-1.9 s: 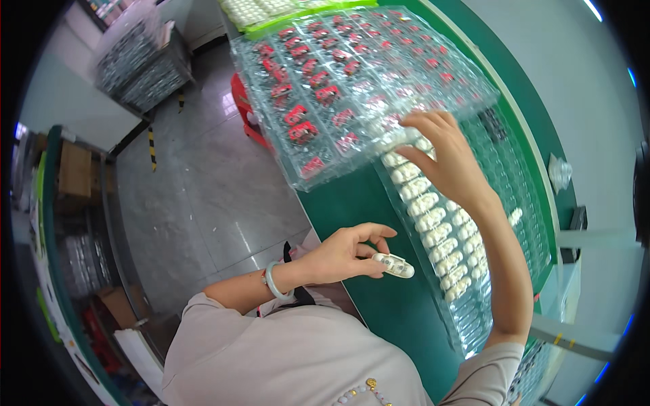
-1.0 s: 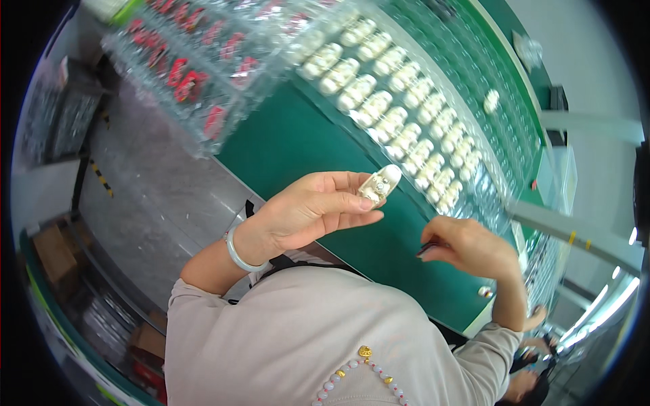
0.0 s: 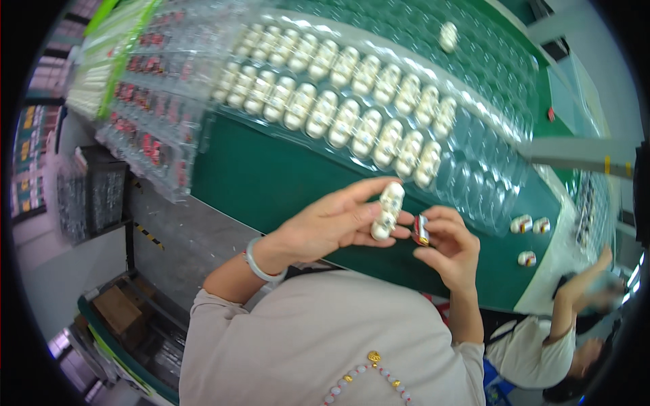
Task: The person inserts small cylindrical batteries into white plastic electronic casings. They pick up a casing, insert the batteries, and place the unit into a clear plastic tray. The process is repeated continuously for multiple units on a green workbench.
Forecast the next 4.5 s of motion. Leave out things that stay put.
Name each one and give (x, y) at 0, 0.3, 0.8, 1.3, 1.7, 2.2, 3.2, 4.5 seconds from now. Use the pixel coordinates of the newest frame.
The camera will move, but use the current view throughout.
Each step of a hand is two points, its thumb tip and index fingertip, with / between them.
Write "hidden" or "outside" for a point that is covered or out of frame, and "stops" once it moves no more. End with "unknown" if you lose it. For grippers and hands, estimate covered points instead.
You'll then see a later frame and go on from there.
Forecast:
white plastic casing: (388, 211) (390, 204) (398, 206) (416, 215) (419, 217) (420, 217) (423, 219) (540, 257)
battery on red circuit board: (420, 230) (442, 218) (445, 214) (443, 212) (441, 212) (437, 214) (422, 232) hidden
left hand: (381, 203)/(395, 183) (383, 207)/(399, 174) (384, 200)/(404, 177) (407, 213)/(418, 186) (413, 213)/(423, 190) unknown
right hand: (416, 253)/(424, 226) (434, 239)/(446, 207) (432, 238)/(452, 199) (434, 238)/(446, 204) (435, 237)/(445, 202) (431, 239)/(440, 204) (398, 245)/(429, 235) (537, 255)/(550, 256)

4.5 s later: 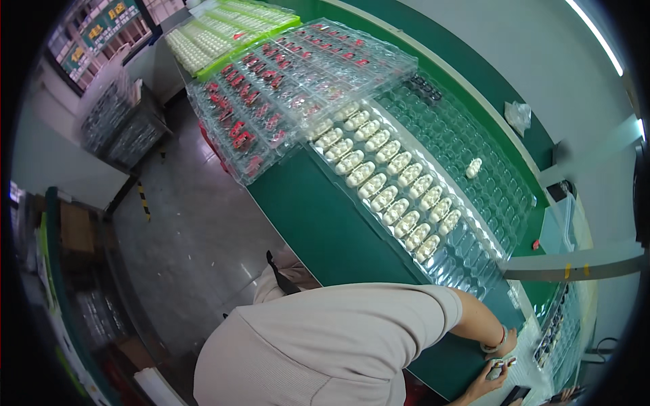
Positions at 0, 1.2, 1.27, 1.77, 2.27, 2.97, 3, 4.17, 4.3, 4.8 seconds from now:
white plastic casing: (449, 222) (449, 222) (449, 222) (449, 222) (449, 222) (449, 222) (449, 222) (436, 267) stops
battery on red circuit board: hidden hidden hidden (411, 94) (427, 275) (473, 280) (472, 279) (455, 280) (451, 279) (448, 276)
left hand: (482, 360)/(499, 343) (359, 47)/(353, 42) (366, 47)/(360, 41) (406, 94)/(413, 94) (426, 263)/(437, 251) (449, 211)/(452, 208) (449, 211)/(451, 208) (439, 262)/(447, 250) stops
right hand: (494, 362)/(506, 365) (423, 223)/(427, 210) (430, 225)/(435, 212) (458, 239)/(474, 219) (407, 289)/(433, 264) (462, 291)/(480, 273) (462, 290)/(480, 273) (437, 294)/(461, 272) (436, 292)/(458, 270) (433, 287)/(454, 268)

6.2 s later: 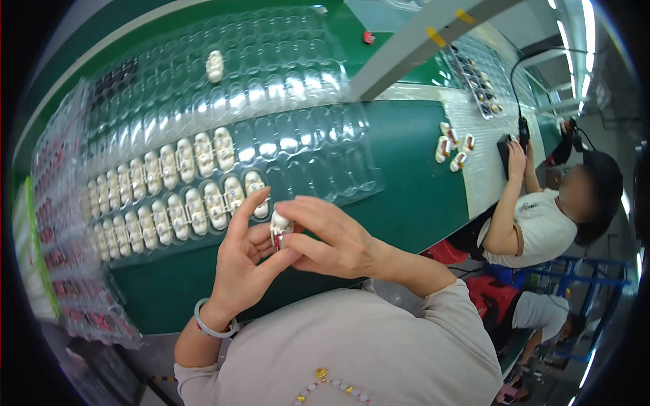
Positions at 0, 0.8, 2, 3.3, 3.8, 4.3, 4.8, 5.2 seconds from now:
white plastic casing: (279, 227) (438, 114) hidden (427, 116) stops
battery on red circuit board: (281, 241) (445, 114) hidden (432, 114) stops
white plastic casing: (223, 148) (223, 148) (163, 202) (296, 228) (294, 233) (297, 229) (288, 216) (291, 217)
battery on red circuit board: hidden hidden hidden (322, 210) (321, 209) (314, 216) (313, 202) (310, 204)
left hand: (296, 254)/(263, 189) (213, 138)/(210, 133) (147, 217)/(154, 212) (297, 248)/(287, 196) (293, 247)/(293, 203) (288, 240)/(289, 199) (278, 235)/(272, 206) (269, 220)/(274, 191)
right hand: (293, 252)/(292, 236) (429, 118)/(446, 104) (81, 134)/(79, 124) (328, 240)/(315, 192) (328, 239)/(317, 194) (321, 243)/(309, 204) (316, 233)/(314, 188) (311, 233)/(308, 189)

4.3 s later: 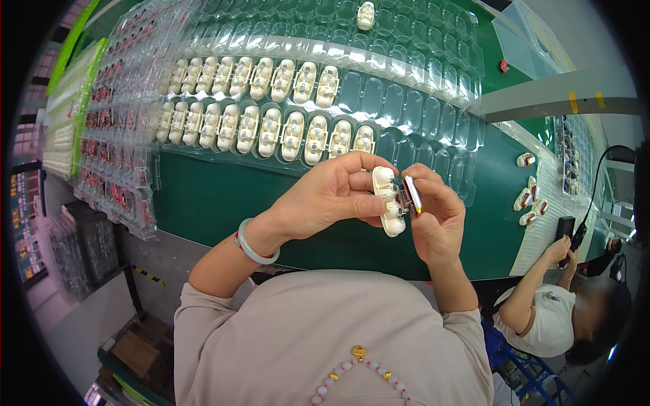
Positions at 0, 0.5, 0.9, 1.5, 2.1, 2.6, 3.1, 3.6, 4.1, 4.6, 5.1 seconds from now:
white plastic casing: (388, 201) (393, 184) (389, 187) (389, 183) (390, 183) (389, 180) (507, 166) (523, 182) stops
battery on red circuit board: (411, 196) (420, 183) (416, 183) (411, 179) (409, 183) (390, 193) (512, 168) (526, 185) (531, 182) stops
white plastic casing: (327, 86) (327, 86) (327, 86) (327, 86) (327, 86) (327, 86) (327, 86) (327, 86) (327, 86) (329, 86) (271, 130)
left hand: (382, 206)/(395, 170) (380, 197)/(385, 167) (374, 179)/(385, 155) (377, 175)/(389, 152) (379, 179)/(390, 151) (390, 214)/(398, 159) (393, 223)/(394, 159) (347, 14)/(338, 7) (340, 48)/(325, 43) (330, 74)/(327, 72) (282, 121)/(275, 110)
right hand: (403, 225)/(415, 183) (409, 213)/(428, 171) (405, 211)/(421, 169) (415, 202)/(418, 161) (402, 212)/(415, 171) (366, 229)/(418, 186) (491, 174)/(520, 162) (514, 176)/(532, 177) (527, 179)/(541, 177) (431, 100)/(434, 87) (165, 15)/(156, 9)

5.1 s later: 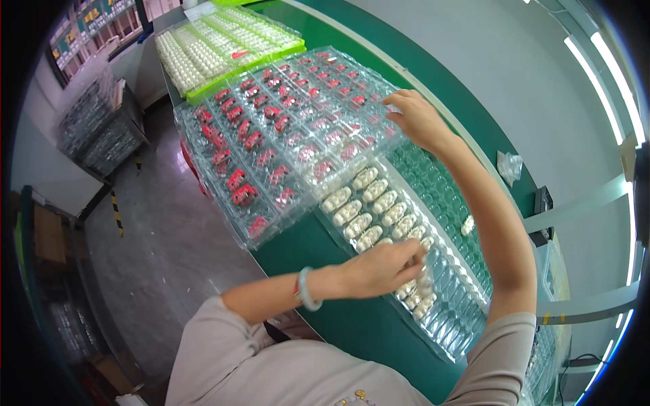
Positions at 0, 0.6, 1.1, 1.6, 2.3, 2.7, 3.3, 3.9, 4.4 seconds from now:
white plastic casing: (420, 272) (346, 274) (357, 290) (407, 320) (408, 322) (409, 326) (415, 329) (414, 329) (412, 324)
battery on red circuit board: hidden hidden (414, 278) (441, 328) (428, 332) (436, 336) (437, 329) (431, 328) (424, 330)
left hand: (419, 268)/(415, 258) (336, 280)/(350, 266) (355, 300)/(363, 278) (408, 320)/(412, 306) (410, 317)/(415, 310) (412, 321)/(417, 311) (420, 321)/(423, 313) (418, 323)/(422, 313) (416, 334)/(426, 311)
right hand: (388, 116)/(385, 103) (365, 96)/(372, 86) (418, 299)/(417, 277) (423, 339)/(446, 323) (410, 343)/(434, 325) (414, 350)/(439, 330) (418, 343)/(435, 324) (411, 343)/(431, 325) (404, 344)/(424, 329)

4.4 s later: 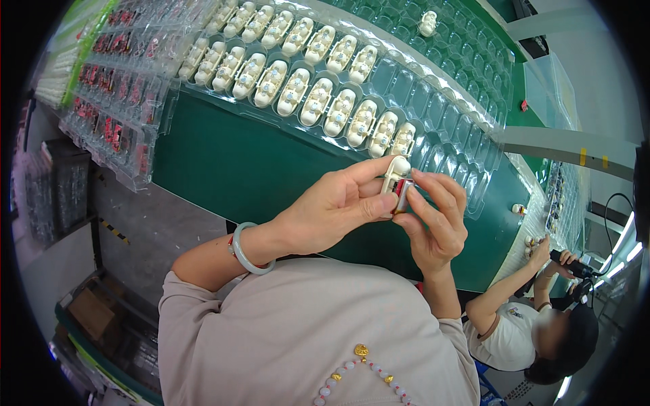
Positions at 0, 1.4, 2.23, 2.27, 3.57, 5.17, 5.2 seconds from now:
white plastic casing: (394, 181) (490, 217) hidden hidden (500, 218) stops
battery on red circuit board: (402, 195) (494, 219) hidden hidden (504, 219) stops
white plastic casing: (403, 140) (403, 140) (285, 172) (277, 172) (351, 187) (403, 215) (403, 215)
battery on red circuit board: hidden hidden hidden hidden (404, 239) (421, 214) (420, 214)
left hand: (394, 203)/(404, 158) (400, 126)/(404, 120) (269, 175)/(278, 141) (263, 179)/(273, 141) (339, 186)/(356, 158) (402, 216)/(407, 188) (402, 216)/(407, 188)
right hand: (389, 217)/(409, 189) (484, 221)/(505, 217) (245, 32)/(225, 3) (200, 37)/(181, 16) (409, 243)/(412, 228) (403, 241)/(422, 202) (403, 241)/(422, 202)

